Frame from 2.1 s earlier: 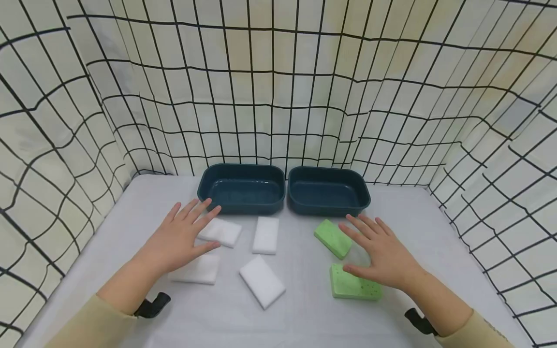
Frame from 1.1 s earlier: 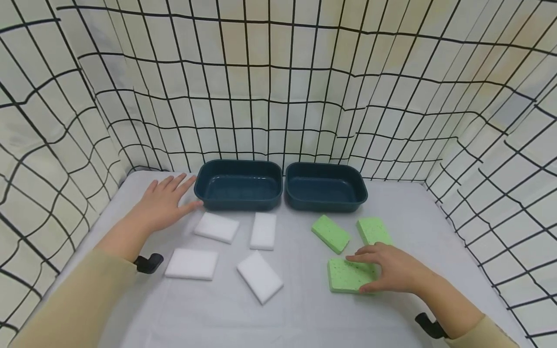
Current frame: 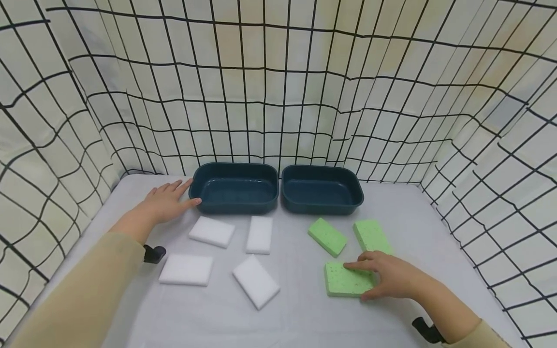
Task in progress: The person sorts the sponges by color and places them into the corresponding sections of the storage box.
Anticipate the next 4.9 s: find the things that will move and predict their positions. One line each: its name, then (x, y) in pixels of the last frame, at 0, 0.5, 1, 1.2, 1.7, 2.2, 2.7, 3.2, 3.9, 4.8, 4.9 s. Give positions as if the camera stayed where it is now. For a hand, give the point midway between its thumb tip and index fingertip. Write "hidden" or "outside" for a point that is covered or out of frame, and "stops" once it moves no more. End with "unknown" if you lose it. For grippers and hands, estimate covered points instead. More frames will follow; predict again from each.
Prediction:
green sponge: (349, 279) (349, 279) (348, 274) (348, 271) (344, 261) (333, 245) (315, 223) (293, 205) (251, 186) (231, 191) (231, 192)
right hand: (340, 281) (341, 281) (341, 275) (340, 273) (338, 264) (326, 247) (307, 226) (287, 207) (245, 187) (225, 194) (224, 195)

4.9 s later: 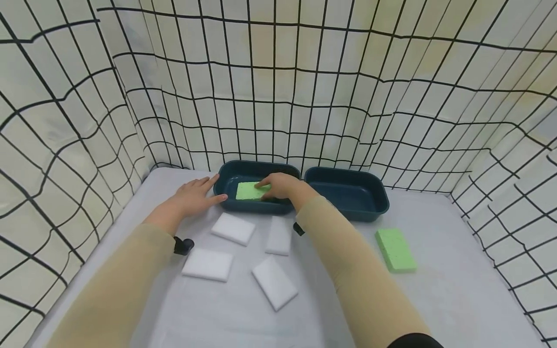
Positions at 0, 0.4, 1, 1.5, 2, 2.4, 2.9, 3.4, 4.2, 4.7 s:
right hand: (247, 193) (248, 192) (253, 183) (267, 184) (297, 199) (327, 219) (346, 236) (340, 245) (339, 250) (342, 245)

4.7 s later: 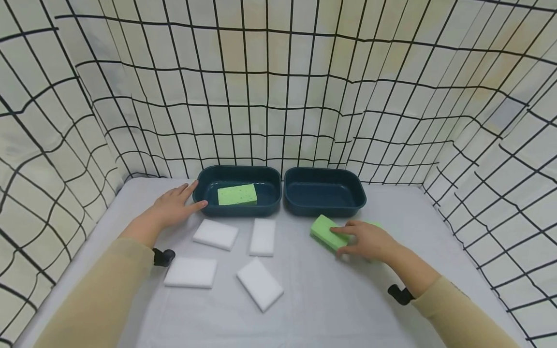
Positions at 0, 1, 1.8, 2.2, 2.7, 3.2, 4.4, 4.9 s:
green sponge: (330, 234) (313, 209) (264, 189) (257, 189) (257, 193) (243, 194) (259, 194) (257, 196)
right hand: (323, 242) (308, 218) (261, 194) (252, 194) (252, 198) (239, 199) (253, 197) (253, 195)

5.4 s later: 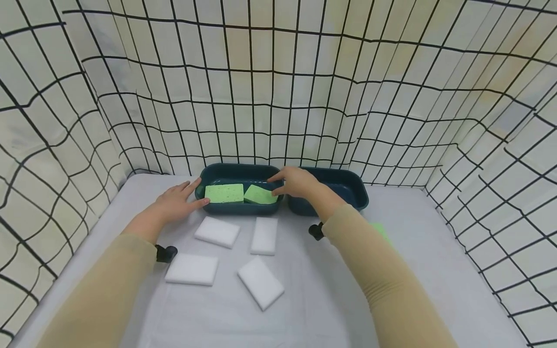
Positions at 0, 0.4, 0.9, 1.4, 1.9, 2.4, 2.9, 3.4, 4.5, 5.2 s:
green sponge: (381, 233) (381, 233) (381, 233) (381, 233) (381, 233) (377, 242) (377, 242) (379, 238) (383, 216) (316, 195)
right hand: (260, 188) (276, 189) (314, 203) (355, 225) (361, 239) (362, 246) (362, 247) (366, 241) (372, 223) (312, 203)

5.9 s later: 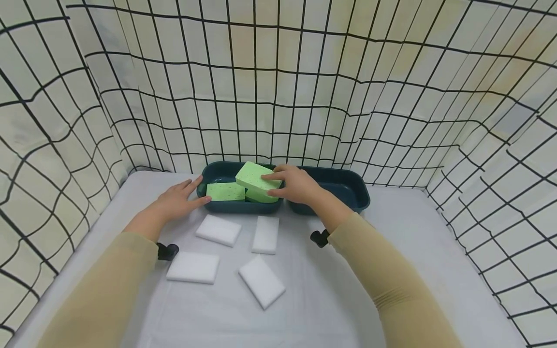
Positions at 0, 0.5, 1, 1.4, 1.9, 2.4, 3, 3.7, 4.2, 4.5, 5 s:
green sponge: (258, 179) (251, 184) stops
right hand: (255, 186) (245, 189) (242, 191) (240, 187) (247, 184) (278, 184) (325, 185) (350, 192) stops

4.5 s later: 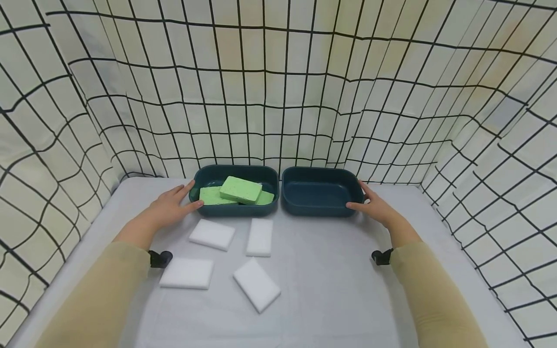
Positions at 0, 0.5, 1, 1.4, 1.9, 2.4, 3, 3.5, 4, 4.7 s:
white sponge: (256, 284) (256, 284) (256, 284) (256, 284) (256, 284) (256, 284) (256, 284) (259, 284) (259, 282) (267, 254)

